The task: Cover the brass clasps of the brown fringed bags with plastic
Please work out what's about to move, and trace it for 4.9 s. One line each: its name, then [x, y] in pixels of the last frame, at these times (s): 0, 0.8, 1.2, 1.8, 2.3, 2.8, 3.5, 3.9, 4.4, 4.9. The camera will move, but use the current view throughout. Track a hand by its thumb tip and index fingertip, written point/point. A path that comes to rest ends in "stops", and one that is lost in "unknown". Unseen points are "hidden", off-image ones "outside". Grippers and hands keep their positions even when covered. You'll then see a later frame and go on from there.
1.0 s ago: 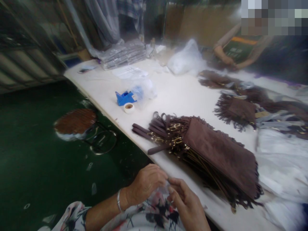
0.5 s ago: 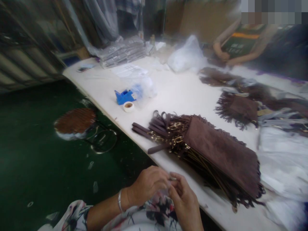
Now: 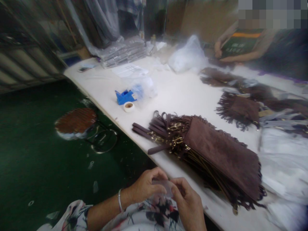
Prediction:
small clear plastic sleeve: [164, 187] [165, 189] [163, 187] [158, 169] [156, 160] [159, 159] [173, 163] [176, 161] [180, 155] [182, 155]
left hand: [168, 192]/[167, 181] [169, 181]/[168, 183] [166, 180]/[165, 182] [163, 164]/[162, 167] [161, 157]/[161, 159] [162, 157]/[163, 159] [173, 155]/[172, 156] [177, 155]/[176, 156] [176, 154]/[176, 153] [181, 152]/[179, 152]
right hand: [172, 183]/[171, 186] [170, 182]/[170, 187] [167, 179]/[168, 184] [185, 161]/[189, 158] [178, 152]/[179, 156] [178, 154]/[177, 159] [185, 164]/[181, 159] [182, 162]/[180, 165] [186, 159]/[184, 160] [190, 156]/[186, 158]

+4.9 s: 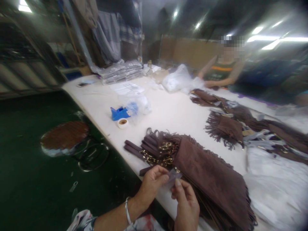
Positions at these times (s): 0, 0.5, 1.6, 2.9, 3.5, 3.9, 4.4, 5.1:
small clear plastic sleeve: [171, 178] [174, 178] [174, 187] [175, 188] [172, 191] [172, 191] [172, 189] [171, 187]
left hand: [170, 176]/[169, 175] [175, 172]/[172, 172] [176, 176]/[172, 178] [175, 180]/[173, 181] [176, 180]/[171, 180] [175, 181]/[171, 181] [173, 178]/[172, 182] [172, 181]/[173, 182]
right hand: [178, 180]/[175, 182] [179, 179]/[179, 178] [184, 185]/[181, 182] [183, 183]/[180, 185] [182, 185]/[179, 185] [181, 184]/[177, 186] [177, 186]/[175, 182] [175, 181]/[176, 183]

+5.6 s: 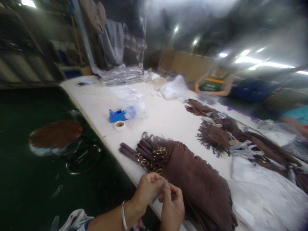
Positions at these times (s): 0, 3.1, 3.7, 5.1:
right hand: [167, 183]/[166, 187] [188, 217]/[185, 210] [171, 189]/[164, 183] [169, 183]/[169, 180]

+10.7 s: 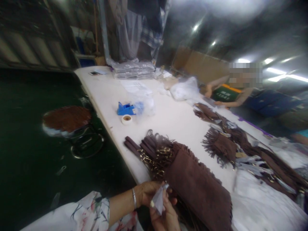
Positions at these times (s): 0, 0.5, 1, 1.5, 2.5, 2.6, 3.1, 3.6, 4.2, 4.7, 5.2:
small clear plastic sleeve: [159, 199] [161, 203] [157, 200] [170, 191] stops
small clear plastic sleeve: hidden hidden hidden hidden hidden hidden outside outside [161, 222] [141, 209] [134, 207]
brown bag wrist strap with brass clasp: hidden hidden hidden [155, 181] [150, 177] [149, 178] [148, 187] stops
left hand: [168, 185]/[168, 194] [173, 190]/[168, 194] [166, 194]/[168, 202] [166, 188]/[165, 182] [159, 187]/[155, 181] [159, 188]/[157, 181] [156, 185]/[155, 177] outside [155, 222]/[148, 225] [130, 212]/[130, 212] [128, 200]/[125, 205]

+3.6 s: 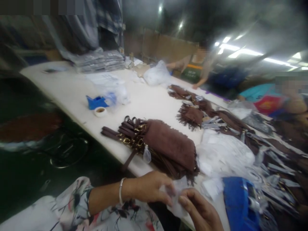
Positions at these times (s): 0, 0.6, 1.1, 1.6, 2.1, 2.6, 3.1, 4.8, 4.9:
small clear plastic sleeve: [176, 196] [138, 175] [122, 173] [116, 175] [116, 177] [116, 177] [114, 179] [103, 171] [103, 171]
brown bag wrist strap with brass clasp: [130, 158] [130, 158] [130, 158] [130, 158] [130, 158] [130, 158] [130, 158] [127, 153] [125, 154]
left hand: [175, 207]/[180, 194] [133, 176]/[128, 181] [113, 178]/[113, 180] [110, 172]/[108, 177] [109, 178]/[106, 182] [109, 179]/[109, 179] [112, 187]/[117, 174] [105, 169]/[104, 171] [104, 166]/[104, 169]
right hand: [181, 199]/[180, 205] [151, 173]/[149, 173] [131, 169]/[131, 169] [123, 173]/[123, 180] [124, 172]/[125, 184] [122, 173]/[123, 180] [120, 171]/[125, 180] [120, 154]/[125, 157] [120, 151]/[122, 159]

